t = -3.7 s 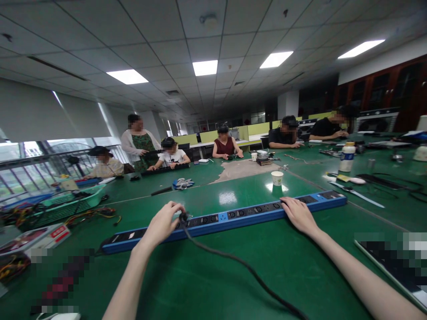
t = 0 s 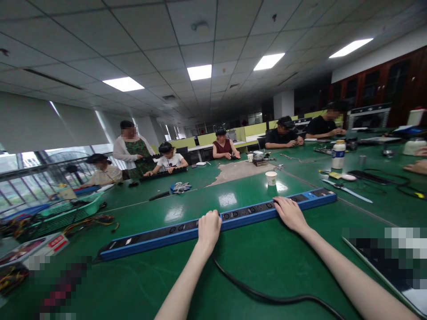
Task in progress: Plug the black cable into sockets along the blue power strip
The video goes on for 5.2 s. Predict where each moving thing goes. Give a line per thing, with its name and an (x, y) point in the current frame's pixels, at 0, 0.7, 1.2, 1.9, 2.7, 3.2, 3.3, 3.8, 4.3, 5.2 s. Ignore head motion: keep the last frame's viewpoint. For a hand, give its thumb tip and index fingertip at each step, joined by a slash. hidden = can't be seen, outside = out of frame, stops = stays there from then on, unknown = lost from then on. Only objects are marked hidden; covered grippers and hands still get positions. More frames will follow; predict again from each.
black power cable with plug: (256, 293) (276, 298) (282, 302) (254, 290) (252, 246) (235, 243) (238, 238) (254, 238) (255, 239) (269, 234)
left hand: (218, 215)/(217, 217) (243, 210)/(243, 212) (248, 215)/(247, 211) (241, 212)/(239, 212) (250, 218)/(244, 209) (222, 196)/(217, 192) (228, 201)/(222, 195) (221, 214)/(222, 210) stops
right hand: (277, 205)/(273, 200) (277, 205)/(273, 199) (277, 205)/(273, 200) (274, 203)/(271, 200) (252, 191)/(250, 189) (253, 198)/(257, 199) (254, 197)/(259, 199) (257, 199)/(263, 202) (256, 200)/(261, 202) (276, 194)/(282, 199)

